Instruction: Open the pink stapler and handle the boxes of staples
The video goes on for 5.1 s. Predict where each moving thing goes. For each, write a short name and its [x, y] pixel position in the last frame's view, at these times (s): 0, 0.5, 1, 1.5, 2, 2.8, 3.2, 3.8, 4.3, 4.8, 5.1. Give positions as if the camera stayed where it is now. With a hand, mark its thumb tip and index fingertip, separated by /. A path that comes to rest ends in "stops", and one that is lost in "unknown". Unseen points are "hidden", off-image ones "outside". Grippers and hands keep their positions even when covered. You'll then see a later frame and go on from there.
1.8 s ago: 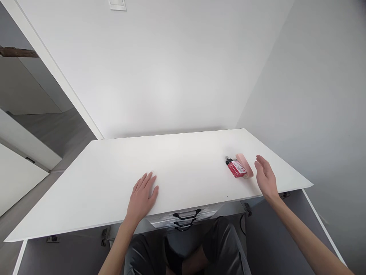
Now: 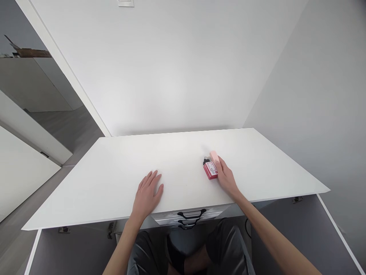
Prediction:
pink stapler: [216, 161] [189, 167] [188, 167] [189, 167] [189, 167] [188, 169] [188, 169] [188, 169] [188, 169] [188, 167] [189, 165]
red and white staple box: [212, 168] [182, 173] [182, 173] [184, 173] [184, 174] [144, 167] [124, 165] [121, 173] [120, 181] [119, 179] [118, 178]
red and white staple box: [210, 172] [182, 178] [182, 178] [184, 178] [183, 179] [147, 169] [128, 167] [127, 171] [125, 173] [124, 172] [124, 171]
red and white staple box: [209, 174] [182, 182] [183, 182] [185, 182] [185, 182] [151, 170] [130, 167] stops
black binder clips: [206, 160] [180, 164] [180, 163] hidden hidden [179, 166] stops
left hand: [162, 185]/[162, 176] [162, 186]/[162, 176] [165, 185]/[165, 174] [187, 186]/[186, 162] [184, 185]/[185, 162] [154, 172]/[141, 160] [136, 167]/[120, 158] [132, 175]/[118, 166] [131, 180]/[121, 168] [131, 168]/[130, 161] [165, 174]/[169, 164]
right hand: [218, 161]/[215, 156] [192, 168]/[192, 160] [192, 168]/[188, 160] [194, 166]/[191, 159] [195, 166]/[192, 159] [195, 166]/[191, 161] [195, 167]/[190, 162] [196, 168]/[191, 163] [195, 168]/[191, 164] [187, 176]/[189, 163] [191, 172]/[191, 161]

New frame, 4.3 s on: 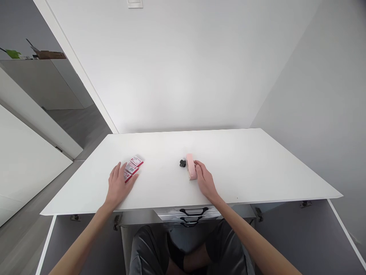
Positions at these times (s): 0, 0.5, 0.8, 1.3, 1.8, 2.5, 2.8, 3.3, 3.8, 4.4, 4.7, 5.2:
black binder clips: [183, 163] [183, 163] [183, 163] [160, 154] [141, 156] stops
left hand: [136, 174]/[128, 163] [137, 163]/[136, 156] [169, 170]/[173, 160] [160, 156]/[162, 151] [165, 162]/[168, 154] [188, 174]/[186, 175] [192, 176]/[190, 175] [194, 179]/[193, 176] [193, 179]/[193, 178] [181, 165]/[180, 167] [174, 162]/[172, 164] [171, 162]/[168, 163]
right hand: [199, 165]/[194, 161] [190, 173]/[192, 160] [194, 169]/[195, 159] [196, 168]/[198, 158] [195, 173]/[194, 165] [190, 172]/[190, 169] [195, 168]/[194, 165] [196, 169]/[194, 167] [196, 169]/[194, 166] [195, 168]/[194, 165] [192, 170]/[190, 164] [190, 172]/[187, 162]

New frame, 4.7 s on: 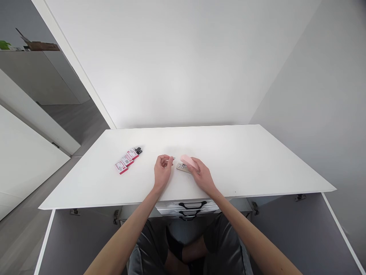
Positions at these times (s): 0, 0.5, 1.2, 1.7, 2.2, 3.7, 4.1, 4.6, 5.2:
pink stapler: [188, 163] [185, 163] [160, 152] [156, 148] [153, 148] [155, 150] stops
red and white staple box: [122, 167] [122, 167] [122, 167] [122, 167] [122, 167] [122, 167] [122, 168] [149, 177] [176, 170]
left hand: [173, 157]/[170, 159] [169, 157]/[166, 158] [152, 170]/[149, 170] [152, 169]/[150, 170] [152, 170]/[150, 171] [143, 173]/[140, 169] [124, 176]/[118, 166] [151, 185]/[144, 174] [181, 157]/[180, 151]
right hand: [190, 165]/[189, 159] [188, 167]/[186, 157] [163, 156]/[162, 148] [159, 150]/[159, 144] [156, 149]/[157, 145] [170, 175]/[170, 176] [194, 179]/[192, 181] [201, 178]/[200, 179] [212, 169]/[210, 170]

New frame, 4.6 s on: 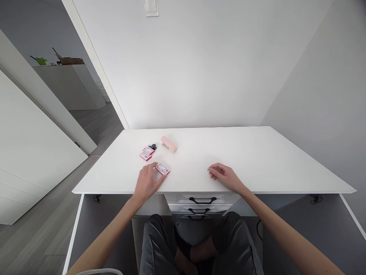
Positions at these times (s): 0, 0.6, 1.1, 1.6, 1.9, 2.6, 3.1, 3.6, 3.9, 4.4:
pink stapler: [169, 144] [170, 142] [161, 141] stops
red and white staple box: [162, 169] [187, 164] [187, 164] [189, 164] [194, 164] [204, 163] [205, 165] [207, 167] stops
left hand: [165, 175]/[159, 165] [192, 152]/[190, 147] [178, 151]/[175, 148] [187, 168]/[191, 160] [196, 168]/[194, 159] [206, 168]/[204, 160] [206, 169]/[205, 160] [209, 171]/[208, 161] [209, 172]/[207, 162] [205, 174]/[201, 162]
right hand: [211, 169]/[210, 171] [221, 161]/[219, 164] [221, 161]/[219, 164] [221, 162]/[219, 165] [221, 164]/[218, 165] [220, 166]/[214, 165] [220, 167]/[214, 166] [219, 168]/[214, 169] [219, 165]/[216, 166] [220, 165]/[217, 165]

